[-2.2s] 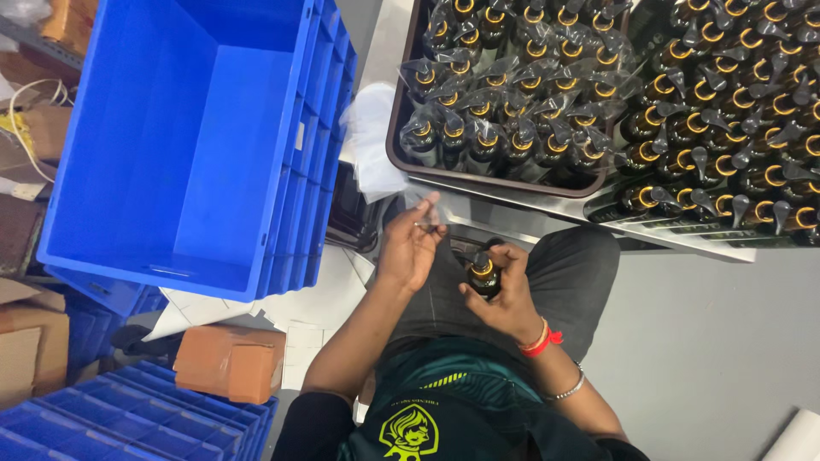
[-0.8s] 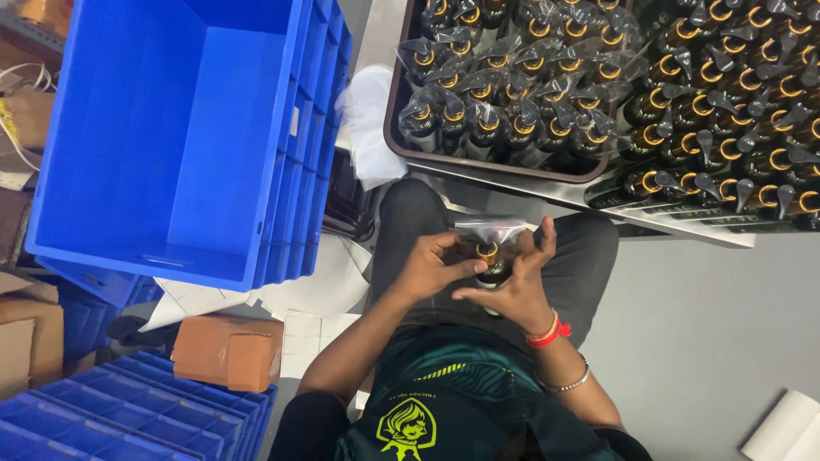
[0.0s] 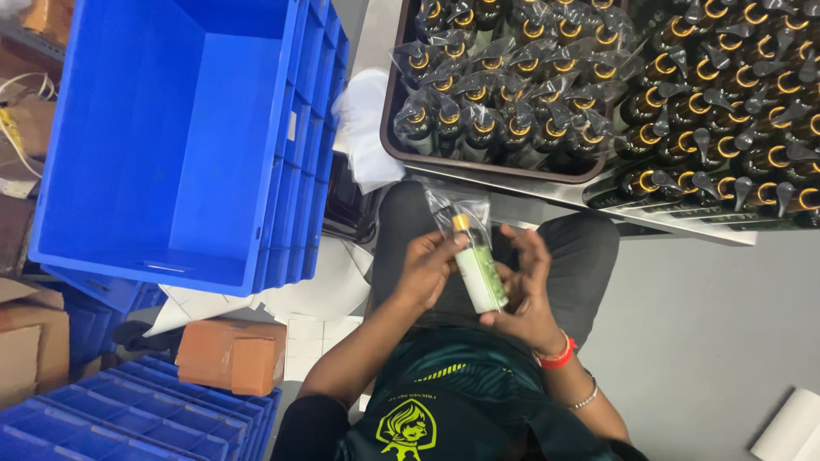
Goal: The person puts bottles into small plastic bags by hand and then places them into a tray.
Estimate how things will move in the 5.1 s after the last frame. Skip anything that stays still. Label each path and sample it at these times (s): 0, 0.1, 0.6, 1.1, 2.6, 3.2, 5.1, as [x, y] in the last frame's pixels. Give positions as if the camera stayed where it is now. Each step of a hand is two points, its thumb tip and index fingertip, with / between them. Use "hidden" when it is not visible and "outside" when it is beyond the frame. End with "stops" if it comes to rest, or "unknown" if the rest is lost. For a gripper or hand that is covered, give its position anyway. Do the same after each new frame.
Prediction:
dark pump bottle with gold collar: [477, 266] [474, 262] [494, 251] [494, 243] [495, 234] outside hidden
small clear plastic bag: [465, 234] [463, 236] [495, 217] [491, 227] [500, 228] outside hidden
left hand: [460, 239]/[469, 238] [454, 233]/[466, 234] [488, 282]/[495, 273] [492, 300]/[497, 287] [472, 279]/[464, 232] [457, 265]/[444, 226] [384, 188]/[369, 168]
right hand: [482, 322]/[528, 227] [469, 341]/[499, 250] [480, 307]/[512, 248] [502, 303]/[502, 265] [523, 213]/[528, 190] outside outside

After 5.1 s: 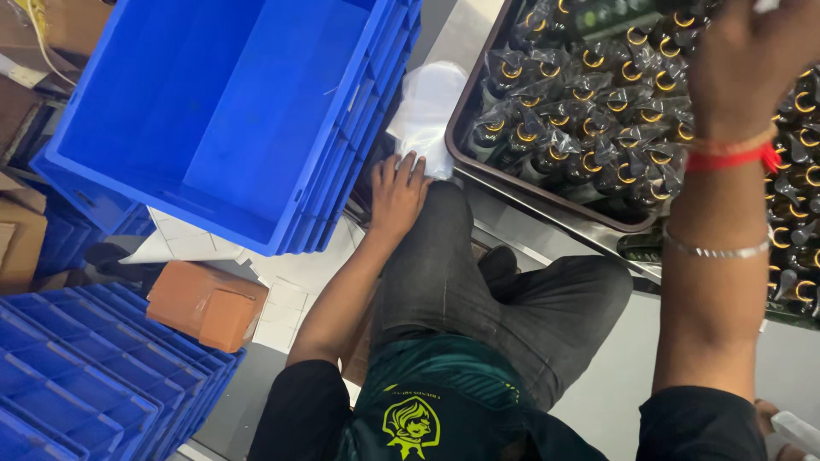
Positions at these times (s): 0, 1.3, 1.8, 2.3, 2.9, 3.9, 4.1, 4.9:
dark pump bottle with gold collar: [621, 13] [502, 317] [528, 317] [542, 308] stops
small clear plastic bag: hidden [476, 249] [527, 266] [540, 269] stops
small clear plastic bag: hidden [466, 243] [419, 236] [440, 289] [382, 113] [409, 129] [403, 106] [417, 103]
left hand: [430, 182]/[422, 159] [468, 260]/[461, 243] [419, 240]/[423, 241] [436, 271]/[444, 275] [380, 122]/[364, 92] [418, 147]/[409, 152] [409, 133]/[402, 134] [428, 149]/[413, 137]
right hand: outside [511, 277]/[489, 273] [531, 279]/[515, 273] [537, 286]/[524, 275] [547, 289]/[532, 276] stops

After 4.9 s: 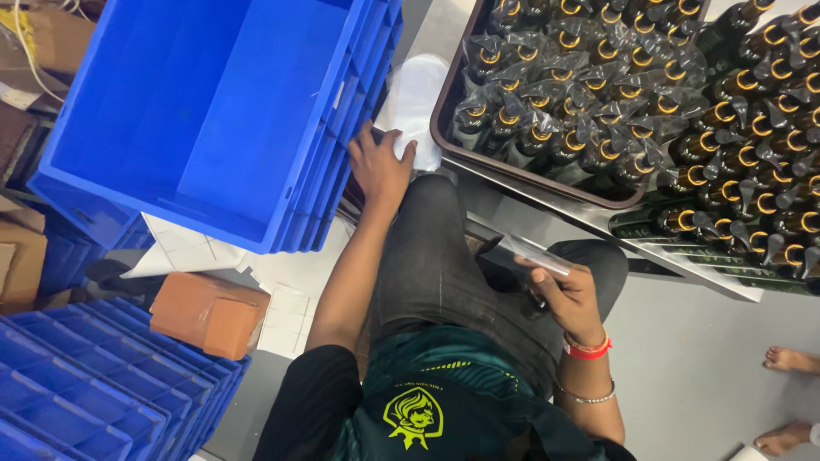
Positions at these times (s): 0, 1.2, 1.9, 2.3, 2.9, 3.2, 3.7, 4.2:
dark pump bottle with gold collar: [537, 297] [531, 314] [521, 272] [518, 262] [509, 269] [500, 266] [505, 250] [507, 286]
small clear plastic bag: [534, 255] [469, 214] [452, 200] [463, 208] [498, 227] [484, 219] [501, 239] [514, 282]
left hand: [414, 145]/[398, 134] [455, 213]/[459, 201] [451, 207]/[447, 188] [463, 220]/[461, 194] [498, 276]/[502, 232] [495, 270]/[496, 239] [499, 305]/[508, 276] [473, 319]/[491, 272]
right hand: [534, 272]/[521, 261] [519, 335]/[518, 295] [503, 291]/[530, 263] [495, 280]/[530, 253] [492, 294]/[543, 247] [497, 319]/[549, 257] [506, 290]/[539, 262] [546, 276]/[566, 242]

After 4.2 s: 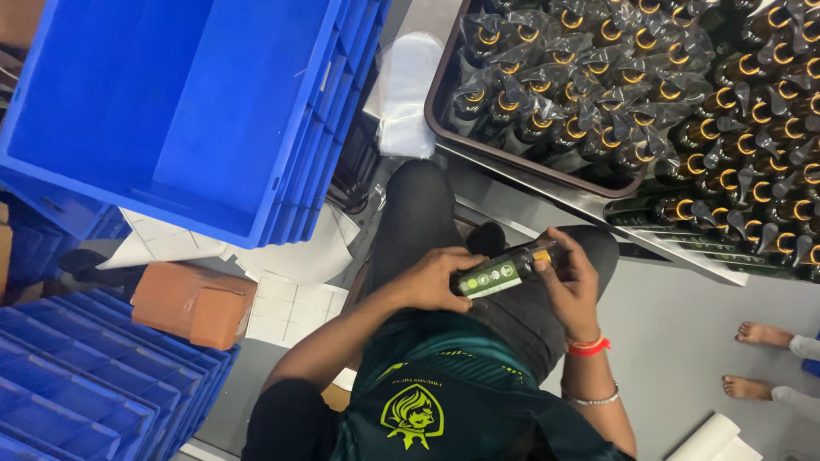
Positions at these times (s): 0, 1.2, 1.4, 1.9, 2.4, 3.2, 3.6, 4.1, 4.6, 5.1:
dark pump bottle with gold collar: [502, 273] [534, 23] outside hidden hidden hidden hidden hidden hidden hidden
small clear plastic bag: [509, 269] [537, 18] outside hidden hidden hidden hidden hidden hidden hidden
dark pump bottle with gold collar: hidden [731, 1] [731, 1] [731, 1] [731, 1] [731, 1] [731, 1] [710, 13] [620, 184] [548, 320]
small clear plastic bag: hidden hidden hidden hidden [392, 132] [441, 230] [446, 223] [457, 232] [439, 224] [454, 224]
left hand: [467, 307]/[485, 259] [421, 260]/[415, 228] [419, 258]/[413, 229] [408, 166]/[402, 141] [405, 151]/[399, 148] [460, 253]/[454, 230] [450, 240]/[456, 229] [449, 239]/[457, 224] [428, 224]/[440, 219] [433, 226]/[445, 214]

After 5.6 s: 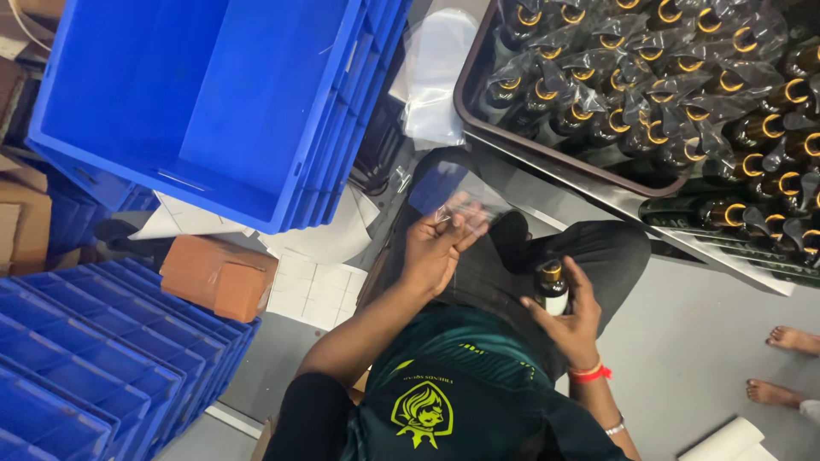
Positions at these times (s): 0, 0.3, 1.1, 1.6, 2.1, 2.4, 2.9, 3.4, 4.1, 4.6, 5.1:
dark pump bottle with gold collar: [552, 287] [531, 265] [506, 262] [494, 257] [492, 257] [496, 258] [485, 239] [496, 245] [512, 272] [601, 224] hidden
small clear plastic bag: [459, 201] [471, 210] [484, 224] [461, 197] [447, 189] [452, 202] [469, 206] [495, 222] [520, 267] [609, 224] hidden
left hand: [461, 221]/[466, 199] [472, 234]/[475, 209] [493, 242]/[494, 218] [468, 232]/[464, 194] [445, 214]/[452, 192] [466, 239]/[472, 213] [486, 262]/[490, 245] [498, 292]/[497, 272] [481, 305]/[487, 264] [487, 270]/[487, 213] [464, 256]/[459, 213]
right hand: [525, 303]/[564, 258] [502, 271]/[542, 240] [488, 272]/[546, 230] [494, 302]/[520, 259] [497, 299]/[529, 267] [497, 296]/[532, 267] [504, 289]/[530, 252] [506, 281]/[527, 266] [560, 261]/[572, 235] [666, 254]/[683, 241] [773, 39]/[788, 19]

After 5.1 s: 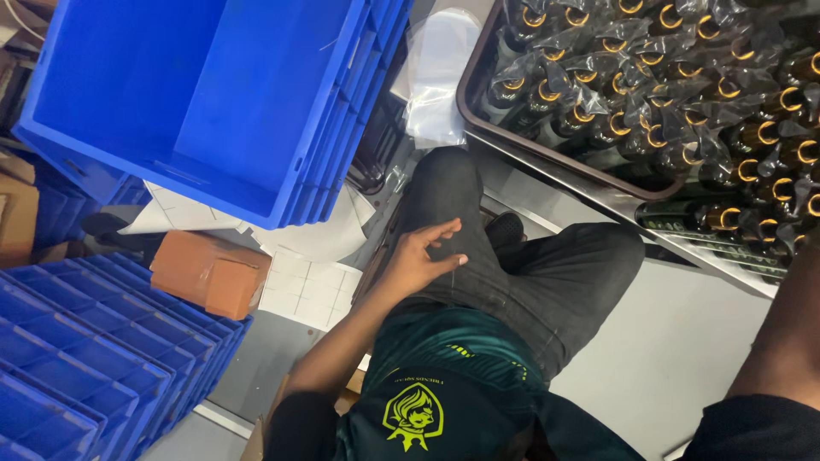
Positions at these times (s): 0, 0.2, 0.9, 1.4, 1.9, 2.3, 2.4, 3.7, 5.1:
dark pump bottle with gold collar: hidden hidden hidden hidden [717, 286] [593, 319] [566, 317] [522, 270] [515, 253]
small clear plastic bag: hidden hidden hidden hidden hidden hidden hidden [454, 184] [487, 201]
left hand: [463, 262]/[459, 219] [459, 259]/[453, 219] [452, 251]/[445, 216] [443, 235]/[435, 209] [435, 168]/[431, 140] [439, 155]/[437, 139] [436, 153]/[436, 139] [456, 197]/[462, 198] [497, 252]/[500, 226]
right hand: [767, 57]/[782, 38] [758, 37]/[769, 20] [732, 5]/outside unknown

